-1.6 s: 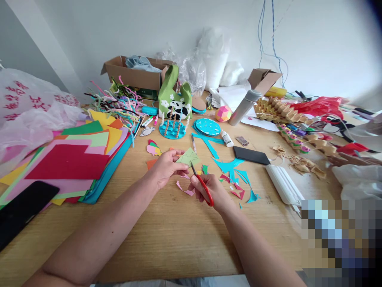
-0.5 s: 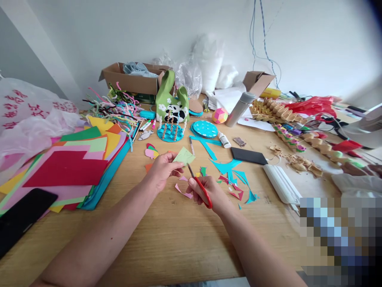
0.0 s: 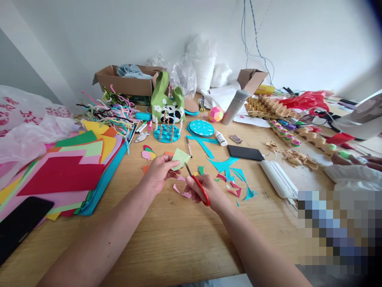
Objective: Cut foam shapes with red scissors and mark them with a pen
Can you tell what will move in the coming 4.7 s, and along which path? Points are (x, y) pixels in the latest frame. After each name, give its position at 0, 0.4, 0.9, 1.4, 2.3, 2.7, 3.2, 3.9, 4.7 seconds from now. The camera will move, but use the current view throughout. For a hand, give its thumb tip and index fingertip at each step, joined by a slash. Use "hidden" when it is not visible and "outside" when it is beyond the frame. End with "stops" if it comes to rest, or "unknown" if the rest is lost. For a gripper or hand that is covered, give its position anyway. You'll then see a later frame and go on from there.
small light green foam piece: (181, 159) (183, 163) (183, 164) (183, 166) (182, 168) (182, 168) (181, 170) stops
left hand: (182, 163)/(181, 161) (186, 166)/(184, 165) (186, 166)/(185, 164) (184, 166)/(185, 164) (188, 167)/(185, 168) (188, 168)/(186, 167) (188, 170)/(185, 171) stops
right hand: (182, 180)/(186, 195) (183, 179)/(186, 194) (190, 172)/(188, 195) (194, 171)/(188, 196) (190, 175)/(187, 196) (191, 175)/(188, 197) (185, 181)/(187, 198) stops

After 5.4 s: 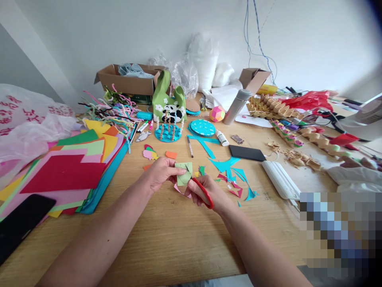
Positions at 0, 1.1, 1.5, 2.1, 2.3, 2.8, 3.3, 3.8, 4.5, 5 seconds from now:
right hand: (184, 186)/(188, 198) (191, 177)/(187, 198) (191, 178)/(187, 199) (193, 178)/(186, 199) (193, 178)/(187, 199) (198, 179)/(184, 197) (188, 185)/(191, 196) stops

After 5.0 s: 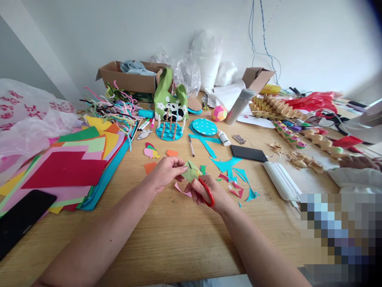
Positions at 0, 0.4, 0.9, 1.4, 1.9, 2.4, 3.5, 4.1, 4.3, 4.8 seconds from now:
small light green foam piece: (191, 172) (190, 172) (190, 172) (190, 176) (190, 176) (190, 177) (191, 176) (178, 161) stops
left hand: (191, 169)/(188, 170) (191, 169)/(187, 170) (191, 168)/(188, 170) (191, 170)/(188, 170) (190, 169)/(187, 170) (191, 171)/(188, 172) (193, 171)/(189, 172) (183, 166)/(182, 164) (184, 164)/(182, 163) (186, 165)/(184, 164)
right hand: (189, 181)/(188, 194) (186, 183)/(190, 195) (186, 185)/(190, 195) (183, 193)/(192, 198) (181, 196)/(190, 197) (181, 196)/(191, 197) (181, 195)/(189, 195) (183, 193)/(191, 196) (183, 191)/(191, 194) (183, 187)/(191, 195)

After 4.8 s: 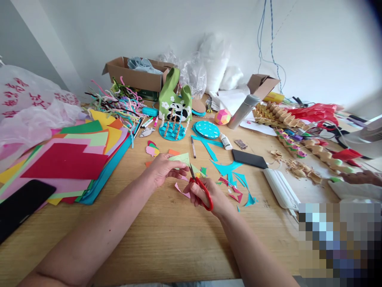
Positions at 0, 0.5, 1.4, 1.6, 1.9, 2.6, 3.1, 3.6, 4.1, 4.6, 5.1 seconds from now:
right hand: (185, 188)/(191, 196) (185, 189)/(190, 199) (188, 186)/(187, 197) (189, 183)/(188, 195) (188, 183)/(188, 194) (190, 181)/(188, 194) (188, 182)/(188, 195) stops

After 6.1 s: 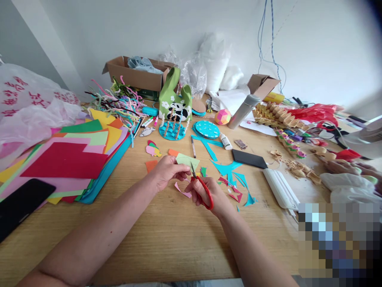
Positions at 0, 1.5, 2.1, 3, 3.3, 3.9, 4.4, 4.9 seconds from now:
small light green foam piece: (187, 161) (187, 168) (187, 172) stops

